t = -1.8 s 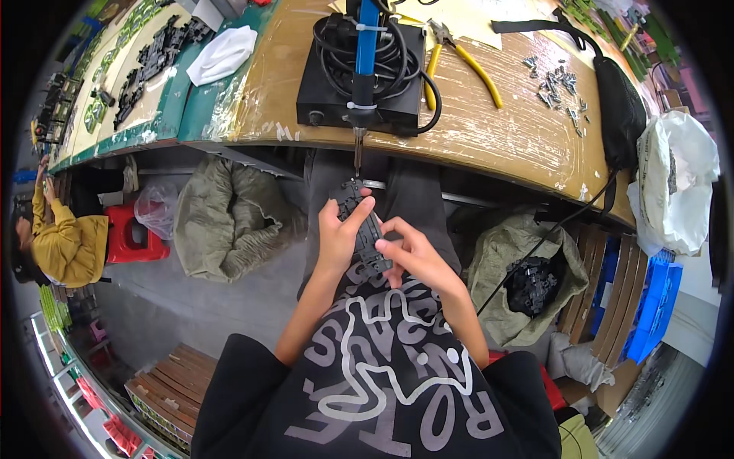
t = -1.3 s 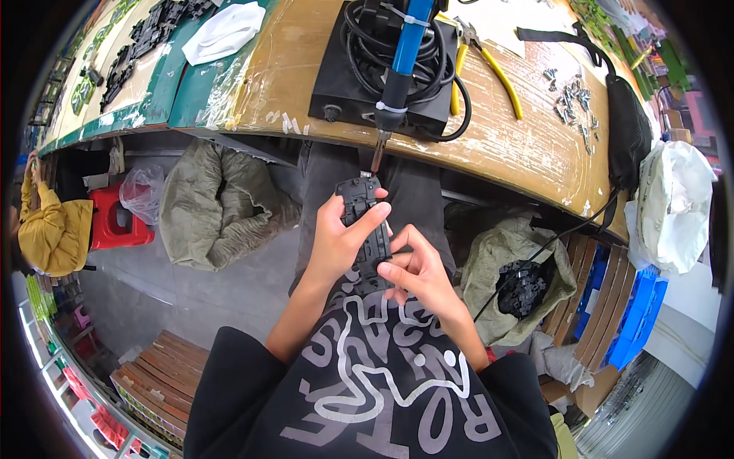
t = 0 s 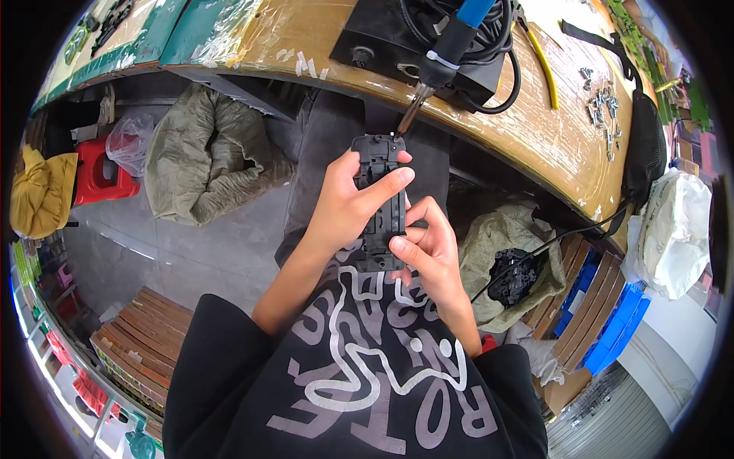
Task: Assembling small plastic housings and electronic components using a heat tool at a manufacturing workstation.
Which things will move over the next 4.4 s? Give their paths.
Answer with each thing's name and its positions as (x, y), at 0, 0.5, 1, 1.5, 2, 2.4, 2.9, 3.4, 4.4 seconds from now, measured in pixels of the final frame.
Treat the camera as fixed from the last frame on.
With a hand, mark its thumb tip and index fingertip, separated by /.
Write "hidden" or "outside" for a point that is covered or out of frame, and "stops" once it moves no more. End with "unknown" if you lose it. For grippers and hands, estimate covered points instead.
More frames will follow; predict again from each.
black plastic chassis housing: (381, 203) (381, 206) (384, 206) (382, 196) (383, 199) (381, 195) (388, 182) (521, 250) hidden
right hand: (391, 236)/(407, 228) (392, 241)/(407, 231) (396, 242)/(411, 230) (395, 230)/(408, 221) (396, 234)/(410, 225) (394, 228)/(406, 218) (393, 219)/(399, 216) (506, 251)/(502, 255) (588, 129)/(601, 123)

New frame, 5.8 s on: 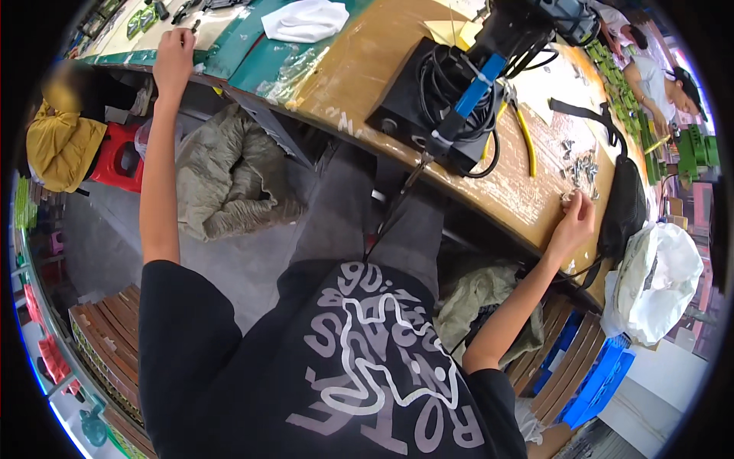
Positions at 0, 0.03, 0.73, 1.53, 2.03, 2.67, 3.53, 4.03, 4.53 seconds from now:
black plastic chassis housing: (187, 31) (186, 32) (374, 215) (402, 263) (437, 276) (451, 263) (460, 269) (463, 279) (458, 281)
small silver metal pin: (568, 197) (567, 197) (569, 227) (553, 216) (454, 268) (476, 267) (506, 288) (502, 281) (503, 279)
left hand: (190, 32)/(186, 32) (184, 33)/(180, 33) (385, 228)/(379, 211) (414, 276)/(415, 253) (444, 292)/(454, 265) (453, 282)/(454, 246) (422, 269)/(377, 241) (420, 295)/(421, 245) (428, 302)/(386, 262)
right hand: (580, 196)/(579, 195) (581, 196)/(579, 194) (581, 221)/(579, 222) (552, 223)/(555, 215) (457, 269)/(459, 264) (482, 269)/(483, 264) (502, 293)/(515, 286) (503, 286)/(510, 282) (504, 282)/(511, 280)

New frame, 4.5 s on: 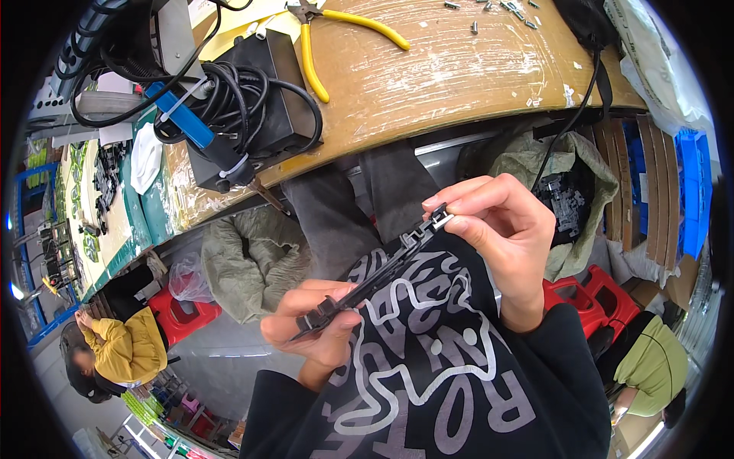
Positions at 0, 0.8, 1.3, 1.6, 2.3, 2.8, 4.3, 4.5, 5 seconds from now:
black plastic chassis housing: (369, 279) (368, 275) (374, 278) (347, 333) (325, 262) (331, 253) stops
left hand: (356, 320)/(292, 311) (354, 311)/(295, 301) (360, 335)/(313, 307) (335, 322)/(384, 302) (323, 232)/(316, 224) (324, 227)/(318, 218) (318, 221)/(316, 210) stops
right hand: (448, 222)/(456, 212) (440, 216)/(444, 208) (436, 233)/(428, 210) (396, 307)/(380, 298) (342, 272)/(334, 235) (346, 260)/(340, 223) (345, 255)/(335, 216) stops

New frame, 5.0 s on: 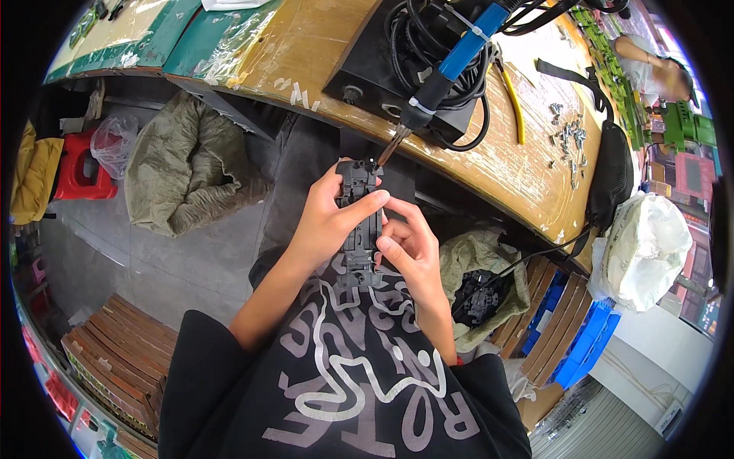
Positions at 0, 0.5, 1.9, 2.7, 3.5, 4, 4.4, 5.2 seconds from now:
black plastic chassis housing: (360, 224) (360, 226) (361, 221) (349, 201) (477, 293) hidden hidden hidden
left hand: (384, 194)/(377, 183) (382, 197)/(375, 187) (385, 195)/(376, 183) (368, 182)/(357, 174) (314, 199)/(315, 195) (314, 189)/(316, 185) (175, 137)/(174, 129) (152, 3)/outside
right hand: (378, 240)/(383, 199) (378, 242)/(382, 203) (377, 239)/(383, 199) (359, 243)/(364, 201) (473, 295)/(477, 316) (545, 210)/(559, 204) (552, 171)/(552, 166) (550, 172)/(552, 172)

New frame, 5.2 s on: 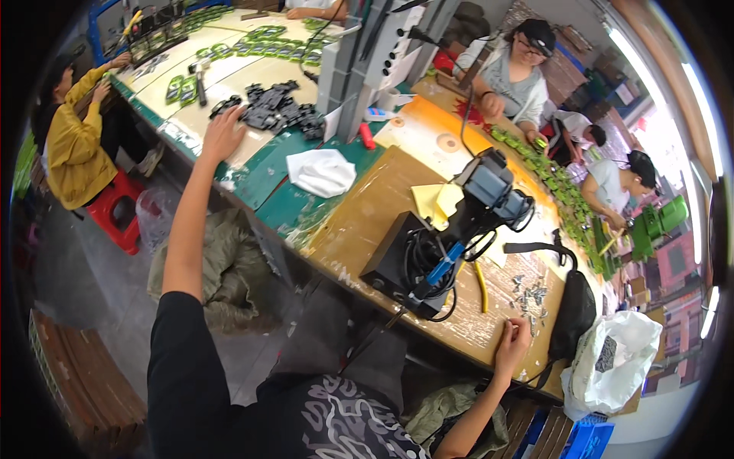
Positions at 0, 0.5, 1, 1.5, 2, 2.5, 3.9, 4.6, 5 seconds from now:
black plastic chassis housing: (259, 118) (259, 122) (225, 161) (305, 291) (392, 404) (401, 404) (382, 376) (373, 385) (374, 384)
small silver metal pin: hidden hidden hidden (484, 349) (457, 365) (414, 410) (408, 393) stops
left hand: (242, 129)/(236, 113) (241, 128)/(245, 111) (229, 171)/(229, 166) (293, 317)/(288, 302) (365, 396)/(376, 388) (387, 392)/(394, 380) (378, 380)/(374, 366) (382, 389)/(363, 379) (381, 391)/(361, 379)
right hand: (511, 324)/(512, 323) (506, 322)/(509, 322) (502, 332)/(506, 330) (486, 352)/(489, 349) (460, 367)/(463, 365) (409, 411)/(417, 401) (409, 398)/(419, 392) (408, 395)/(415, 390) (408, 392)/(416, 388)

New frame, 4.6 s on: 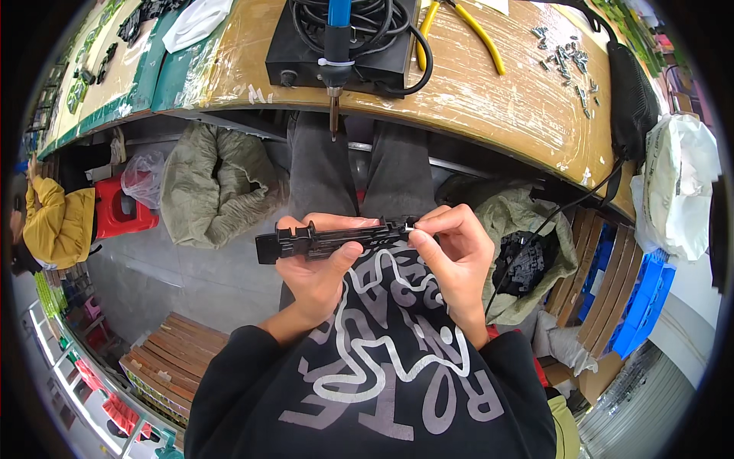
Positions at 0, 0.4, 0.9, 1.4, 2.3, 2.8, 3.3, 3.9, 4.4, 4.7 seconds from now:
black plastic chassis housing: (337, 240) (338, 239) (339, 262) (329, 264) (336, 197) (337, 196) (332, 195) stops
left hand: (354, 243)/(320, 235) (355, 245)/(319, 236) (349, 228)/(373, 227) (336, 256)/(376, 239) (347, 185)/(351, 154) (346, 182)/(351, 153) (342, 180)/(349, 150) (343, 173)/(350, 145) stops
right hand: (411, 237)/(420, 228) (410, 232)/(421, 223) (409, 243)/(413, 227) (386, 239)/(376, 224) (369, 217)/(363, 179) (366, 214)/(363, 175) (362, 216)/(358, 174) (363, 209)/(360, 169) stops

